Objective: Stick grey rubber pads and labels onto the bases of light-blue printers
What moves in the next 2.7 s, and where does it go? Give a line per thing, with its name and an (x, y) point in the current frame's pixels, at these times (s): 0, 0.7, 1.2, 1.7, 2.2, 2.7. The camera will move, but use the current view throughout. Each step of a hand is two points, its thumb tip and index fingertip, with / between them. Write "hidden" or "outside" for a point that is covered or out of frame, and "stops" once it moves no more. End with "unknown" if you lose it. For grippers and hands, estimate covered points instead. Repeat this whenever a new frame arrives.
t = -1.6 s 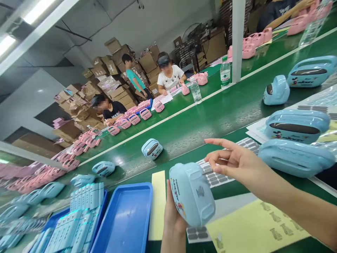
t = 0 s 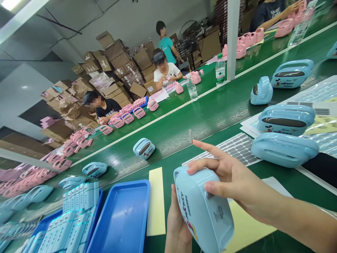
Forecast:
light-blue printer: (203, 209) (204, 207) (201, 210) (181, 194) (183, 192) (184, 189)
grey rubber pad: (191, 136) (193, 139) (201, 132) (197, 210) (197, 209) (196, 204)
grey rubber pad: (210, 195) (205, 193) (199, 194) (181, 172) (181, 170) (182, 167)
left hand: (178, 184)/(196, 181) (178, 186)/(197, 182) (178, 188)/(197, 184) (164, 184)/(178, 172) (165, 181)/(182, 170) (168, 181)/(184, 170)
right hand: (203, 184)/(196, 142) (202, 189)/(195, 149) (200, 185)/(202, 140) (202, 203)/(207, 210) (199, 198)/(204, 206) (200, 192)/(206, 202)

